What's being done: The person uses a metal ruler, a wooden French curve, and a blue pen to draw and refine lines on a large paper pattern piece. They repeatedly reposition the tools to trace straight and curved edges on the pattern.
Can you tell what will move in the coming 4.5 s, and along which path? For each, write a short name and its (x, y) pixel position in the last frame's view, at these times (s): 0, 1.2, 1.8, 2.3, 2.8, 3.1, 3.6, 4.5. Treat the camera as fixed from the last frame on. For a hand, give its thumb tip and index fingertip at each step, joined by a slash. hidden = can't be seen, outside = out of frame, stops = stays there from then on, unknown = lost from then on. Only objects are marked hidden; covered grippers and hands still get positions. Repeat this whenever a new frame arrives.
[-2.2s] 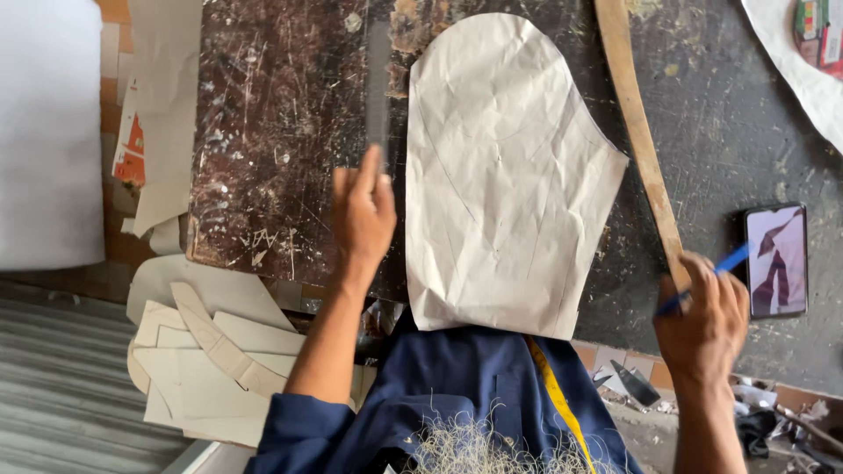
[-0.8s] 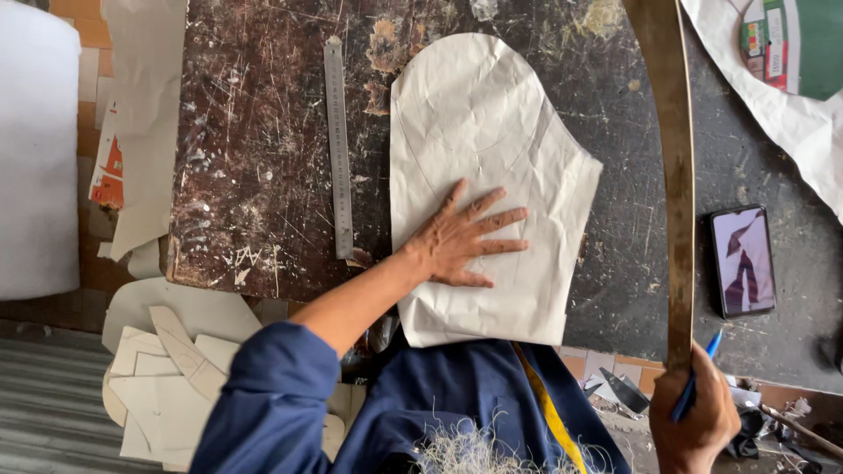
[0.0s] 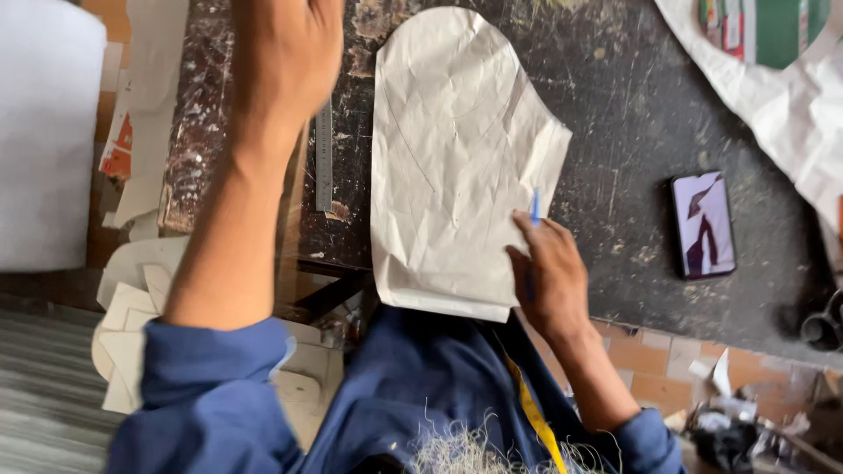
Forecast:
wooden French curve: hidden (354, 223) (397, 102) outside outside outside outside outside
blue pen: (535, 224) (536, 86) (564, 19) (566, 78) (565, 39) (565, 40) (556, 46) (599, 80)
paper sleeve pattern: (457, 178) (474, 160) stops
left hand: outside (398, 209)/(396, 174) (370, 126)/(374, 111) (522, 177)/(496, 90) (470, 130)/(461, 116) (474, 137)/(464, 121) (477, 146)/(464, 119) (462, 174)/(452, 131)
right hand: (507, 247)/(510, 213) (506, 104)/(515, 79) (514, 64)/(525, 7) (541, 43)/(539, 53) (531, 31)/(544, 32) (524, 43)/(547, 12) (521, 47)/(548, 16) (540, 73)/(581, 57)

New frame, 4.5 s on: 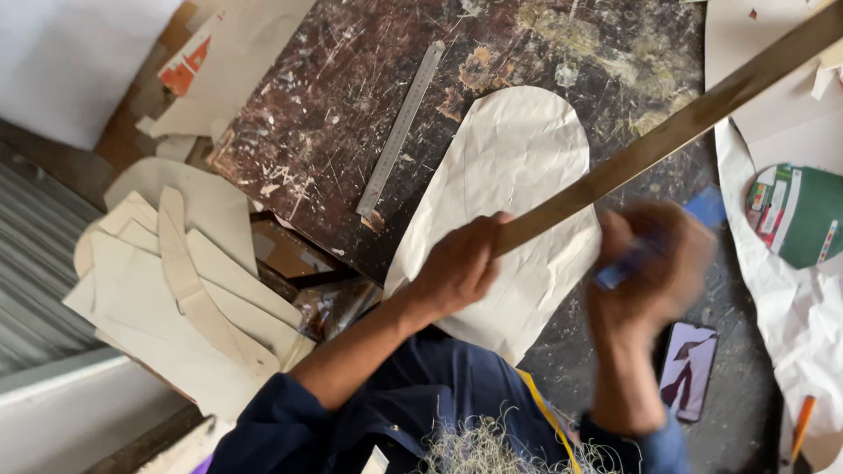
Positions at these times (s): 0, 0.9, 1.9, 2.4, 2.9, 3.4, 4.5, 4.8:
wooden French curve: (672, 134) (526, 89) (486, 46) (508, 68) (507, 63) (507, 57) (503, 46) (503, 47)
blue pen: (655, 241) (514, 282) (501, 220) stops
left hand: (500, 253)/(509, 215) (502, 195)/(514, 205) (475, 116)/(495, 80) (483, 121)/(515, 87) (486, 117)/(514, 81) (487, 115)/(514, 80) (490, 108)/(514, 71) (490, 107)/(514, 71)
right hand: (607, 211)/(647, 214) (470, 279)/(513, 251) (488, 211)/(500, 203) (481, 204)/(494, 198) (483, 202)/(498, 197) stops

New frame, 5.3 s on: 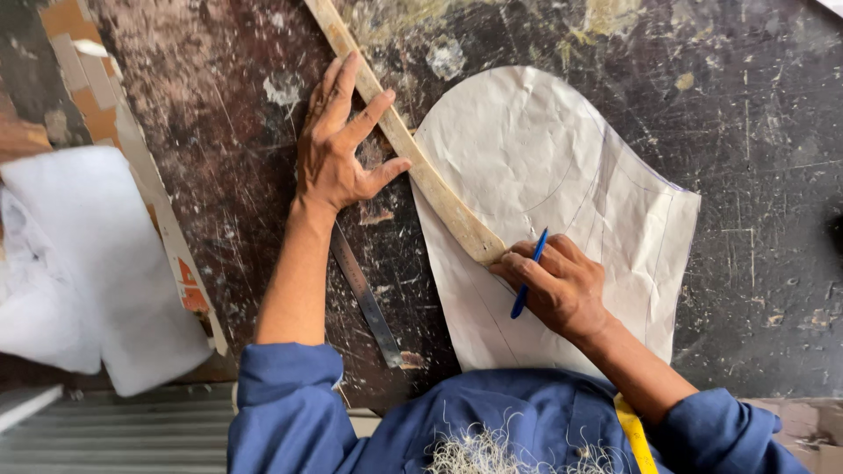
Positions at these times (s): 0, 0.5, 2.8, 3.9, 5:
wooden French curve: (366, 86) (410, 118) (278, 231) stops
blue pen: (529, 273) (541, 268) (612, 241) (824, 187) (659, 258)
paper sleeve pattern: (553, 234) (553, 234) (553, 234) (493, 299) (504, 290)
left hand: (412, 162)/(394, 94) (430, 155)/(403, 79) (392, 143)/(355, 111) (446, 255)/(403, 205) (521, 271)/(494, 221)
right hand: (499, 267)/(508, 260) (505, 258)/(512, 253) (587, 243)/(577, 227) (750, 207)/(814, 173) (632, 263)/(632, 252)

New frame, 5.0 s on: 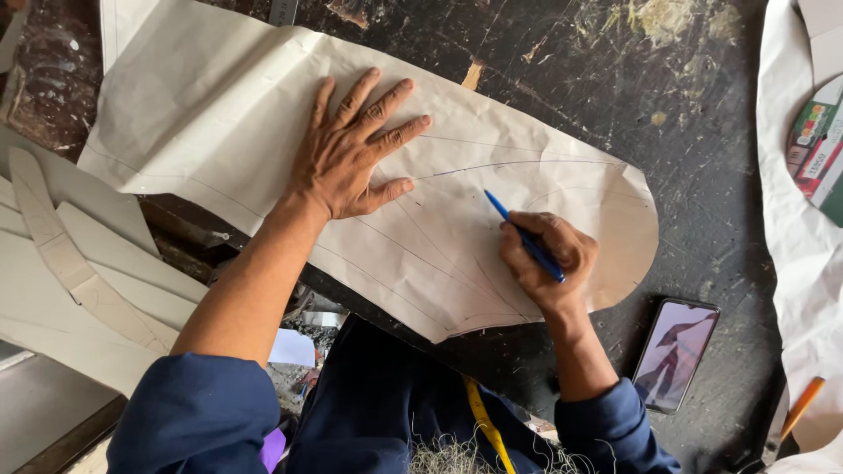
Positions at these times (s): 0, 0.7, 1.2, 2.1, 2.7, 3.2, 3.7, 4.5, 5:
blue pen: (524, 236) (510, 243) (540, 229) (550, 224) (559, 224) (516, 240) (504, 247) (695, 209) (615, 325)
paper sleeve pattern: (382, 184) (382, 184) (382, 184) (382, 184) (382, 184) (382, 184) (382, 184) (375, 173) (384, 159)
left hand: (411, 185)/(425, 122) (412, 186)/(424, 121) (411, 187)/(421, 123) (408, 188)/(417, 126) (413, 186)/(423, 120) (412, 186)/(424, 122) (412, 188)/(426, 122) (355, 107)/(362, 14) unknown
right hand: (503, 228)/(510, 218) (495, 232)/(502, 220) (521, 217)/(531, 210) (547, 213)/(560, 204) (545, 219)/(545, 209) (499, 232)/(505, 224) (492, 236)/(497, 226) (624, 212)/(666, 198) (571, 300)/(594, 303)

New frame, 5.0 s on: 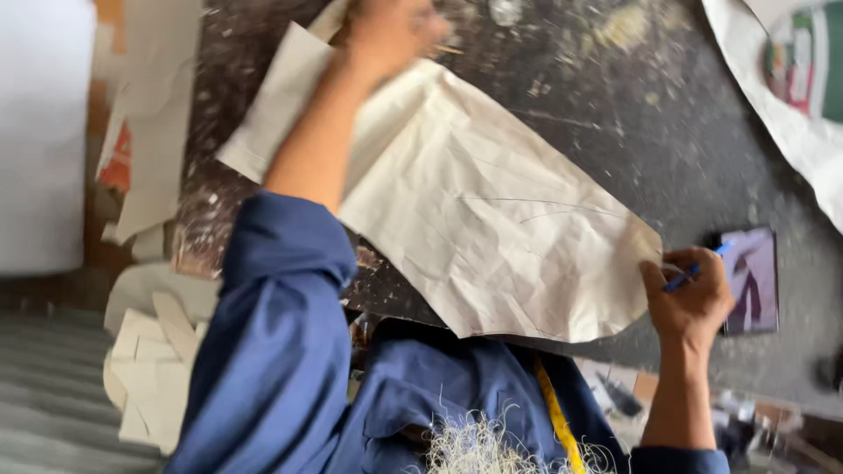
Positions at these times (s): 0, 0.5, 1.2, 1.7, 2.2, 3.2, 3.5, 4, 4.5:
wooden French curve: (329, 18) (387, 71) (476, 152) (460, 181) (425, 183) (452, 200) (624, 199) (658, 134) (654, 138)
blue pen: (694, 269) (685, 286) (563, 339) (686, 388) (653, 398) (596, 371) (712, 334) (758, 293) (566, 262)
paper sleeve pattern: (441, 204) (432, 192) (444, 187) (444, 187) (444, 187) (444, 187) (449, 183) (462, 191) (477, 203)
right hand: (647, 261)/(668, 257) (645, 274)/(669, 272) (523, 350)/(539, 325) (659, 380)/(661, 365) (631, 393)/(635, 384) (567, 371)/(571, 344) (671, 314)/(681, 301) (695, 274)/(721, 266) (562, 262)/(552, 257)

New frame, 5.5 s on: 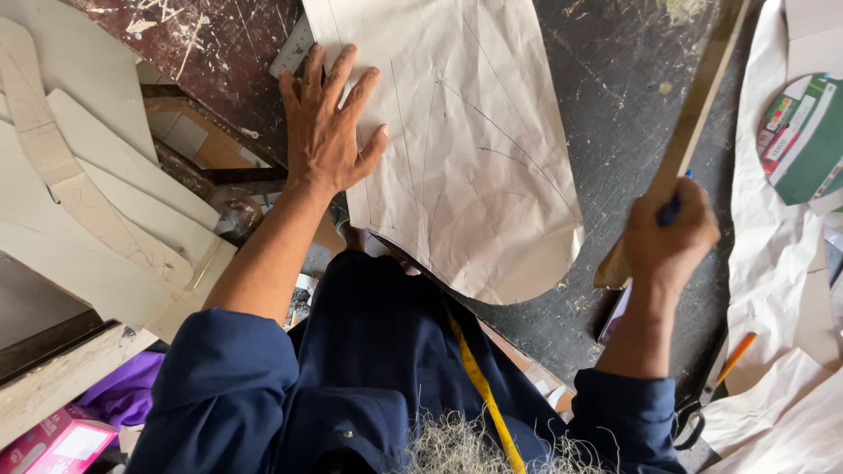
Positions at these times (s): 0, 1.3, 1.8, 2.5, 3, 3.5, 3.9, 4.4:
metal ruler: (292, 47) (292, 47) (296, 47) (388, 201) (470, 218) (488, 217) stops
wooden French curve: (695, 112) (653, 158) (638, 189) stops
blue pen: (674, 201) (672, 218) (670, 387) (532, 357) (526, 342) (518, 356) (517, 355) (521, 361)
left hand: (379, 127)/(368, 73) (411, 143)/(415, 113) (312, 62)/(289, 49) (445, 279)/(441, 288) (482, 234)/(451, 148) (495, 251)/(479, 165) (495, 252)/(474, 165) (493, 252)/(472, 164)
right hand: (656, 195)/(657, 187) (647, 216)/(675, 201) (687, 346)/(671, 323) (517, 342)/(521, 326) (519, 330)/(525, 302) (517, 347)/(518, 316) (517, 344)/(514, 316) (520, 344)/(519, 324)

